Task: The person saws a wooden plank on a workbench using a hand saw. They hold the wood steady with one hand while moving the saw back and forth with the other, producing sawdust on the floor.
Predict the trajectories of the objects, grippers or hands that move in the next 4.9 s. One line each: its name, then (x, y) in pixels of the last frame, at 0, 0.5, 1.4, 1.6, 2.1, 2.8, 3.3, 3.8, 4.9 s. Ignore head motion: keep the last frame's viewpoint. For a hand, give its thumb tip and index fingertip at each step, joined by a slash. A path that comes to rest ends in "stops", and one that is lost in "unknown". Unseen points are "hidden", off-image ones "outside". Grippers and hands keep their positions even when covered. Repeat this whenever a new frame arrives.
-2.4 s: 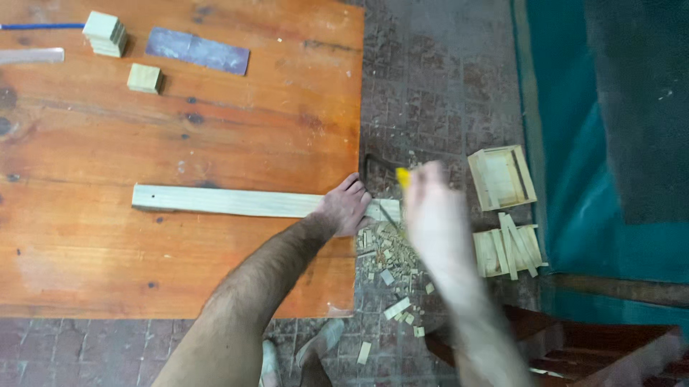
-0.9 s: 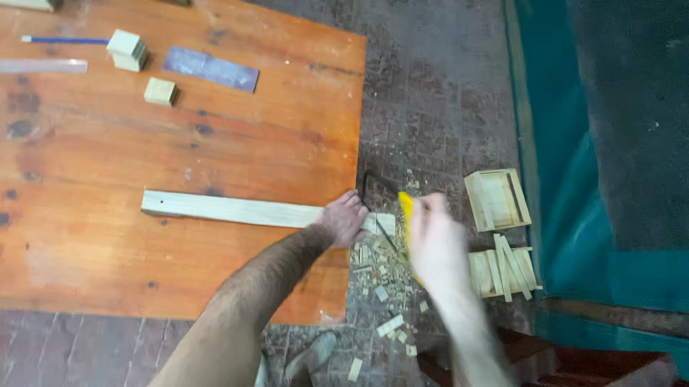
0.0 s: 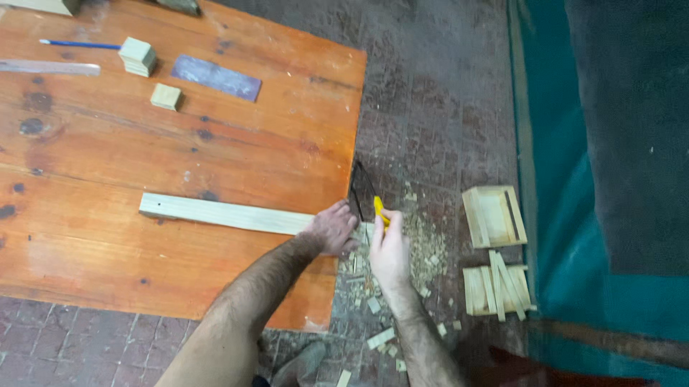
hacksaw with yellow handle: (375, 204) (378, 205) (383, 219) (390, 225) (384, 223) (382, 214) (389, 217) (384, 213) (373, 275)
long pale wooden plank: (256, 219) (261, 218) (272, 218) (272, 219) (274, 218) (277, 218) (267, 219) (265, 224) (237, 241)
left hand: (361, 246)/(350, 224) (361, 241)/(350, 218) (363, 244)/(352, 221) (362, 243)/(350, 222) (361, 244)/(351, 223) (364, 246)/(352, 225) (362, 247)/(354, 223) (363, 253)/(355, 230) (339, 266)/(333, 244)
right hand: (379, 220)/(382, 215) (388, 222)/(390, 216) (388, 240)/(398, 227) (402, 249)/(406, 239) (393, 243)/(398, 237) (392, 233)/(399, 228) (401, 232)/(404, 232) (391, 238)/(393, 237) (403, 312)/(375, 337)

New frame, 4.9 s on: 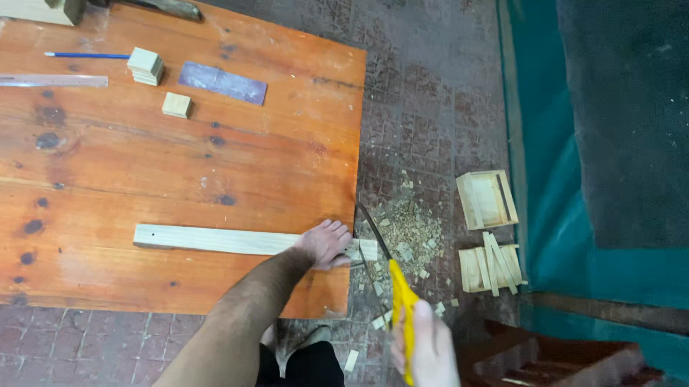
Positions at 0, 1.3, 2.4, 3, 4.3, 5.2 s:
hacksaw with yellow handle: (393, 272) (375, 230) (377, 230) (374, 231) (377, 239) (385, 249)
right hand: (423, 303)/(397, 326) (388, 238)/(387, 241) (392, 240)/(389, 240) (385, 247)/(384, 242) (394, 254)/(392, 253) (408, 270)/(402, 269)

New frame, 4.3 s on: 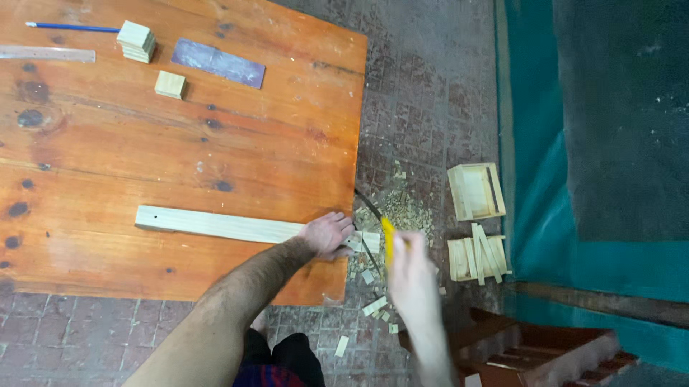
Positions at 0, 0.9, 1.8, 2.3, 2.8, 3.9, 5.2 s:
hacksaw with yellow handle: (383, 226) (393, 236) (399, 241) (371, 236) (408, 250) (382, 208) (389, 219)
right hand: (400, 241)/(398, 240) (416, 256)/(409, 255) (427, 264)/(416, 259) (371, 257)/(372, 255) (432, 274)/(422, 262) (390, 222)/(389, 219) (398, 237)/(399, 234)

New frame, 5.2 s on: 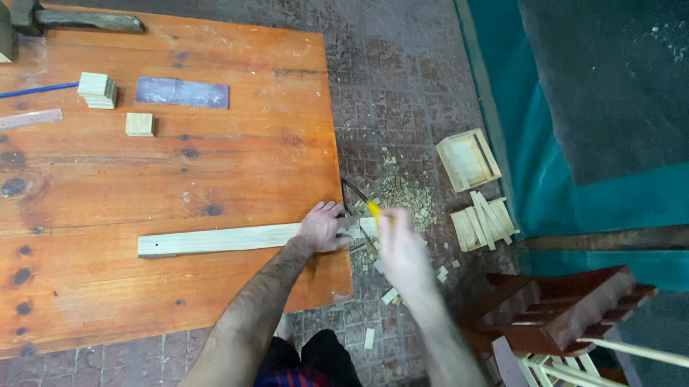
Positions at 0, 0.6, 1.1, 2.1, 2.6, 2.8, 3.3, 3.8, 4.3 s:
hacksaw with yellow handle: (370, 207) (357, 192) (362, 190) (367, 191) (362, 191) (380, 202) (382, 201) (366, 196) (357, 194)
right hand: (382, 222)/(384, 219) (356, 198)/(361, 199) (361, 200)/(367, 198) (368, 182)/(371, 192) (366, 189)/(370, 194) (397, 205)/(395, 209) (398, 204)/(399, 207) (373, 200)/(376, 202) (361, 206)/(365, 201)

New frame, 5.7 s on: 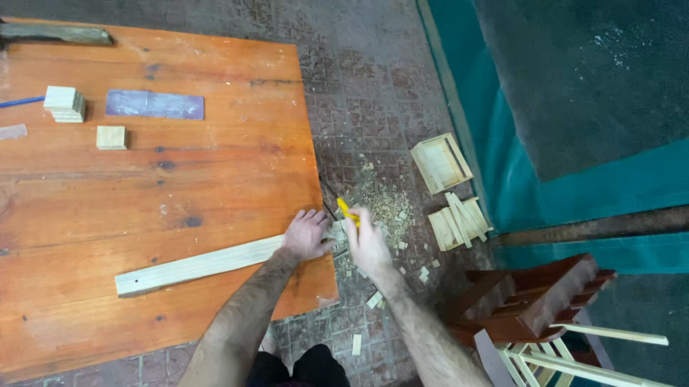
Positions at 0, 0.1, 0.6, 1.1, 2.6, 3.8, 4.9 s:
hacksaw with yellow handle: (341, 205) (345, 205) (342, 197) (344, 203) (343, 203) (354, 220) (355, 206)
right hand: (347, 221)/(348, 213) (352, 216)/(354, 213) (349, 203)/(351, 202) (347, 216)/(351, 212) (346, 212)/(350, 210) (371, 227)/(373, 225) (361, 209)/(366, 211)

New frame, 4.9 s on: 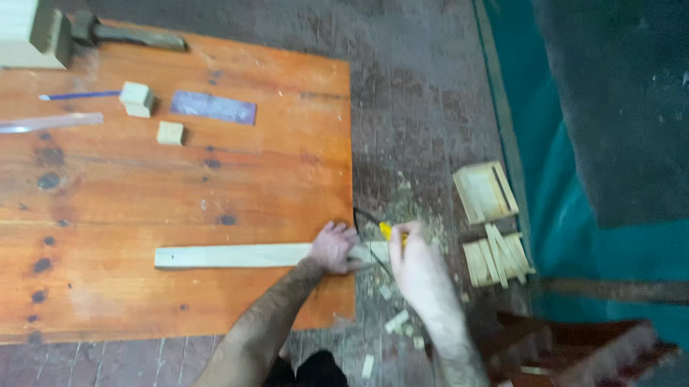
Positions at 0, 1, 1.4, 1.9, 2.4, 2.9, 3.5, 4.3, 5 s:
hacksaw with yellow handle: (383, 230) (397, 246) (378, 226) (425, 241) (395, 198) (396, 199) (444, 234) (443, 241) (436, 247)
long pale wooden plank: (271, 255) (272, 260) (273, 258) (274, 262) (274, 264) (278, 257) (282, 254) (288, 250) (282, 248)
left hand: (363, 264)/(352, 247) (361, 265)/(354, 247) (360, 269)/(354, 249) (366, 262)/(357, 242) (362, 264)/(355, 246) (363, 264)/(357, 243) (367, 264)/(362, 247) (369, 245)/(356, 245) (360, 246)/(353, 239)
right hand: (389, 235)/(395, 237) (416, 255)/(416, 252) (384, 230)/(387, 234) (461, 243)/(455, 245) (395, 156)/(399, 167) (405, 183)/(406, 192) (455, 253)/(453, 278) (453, 265)/(455, 284) (445, 272)/(446, 292)

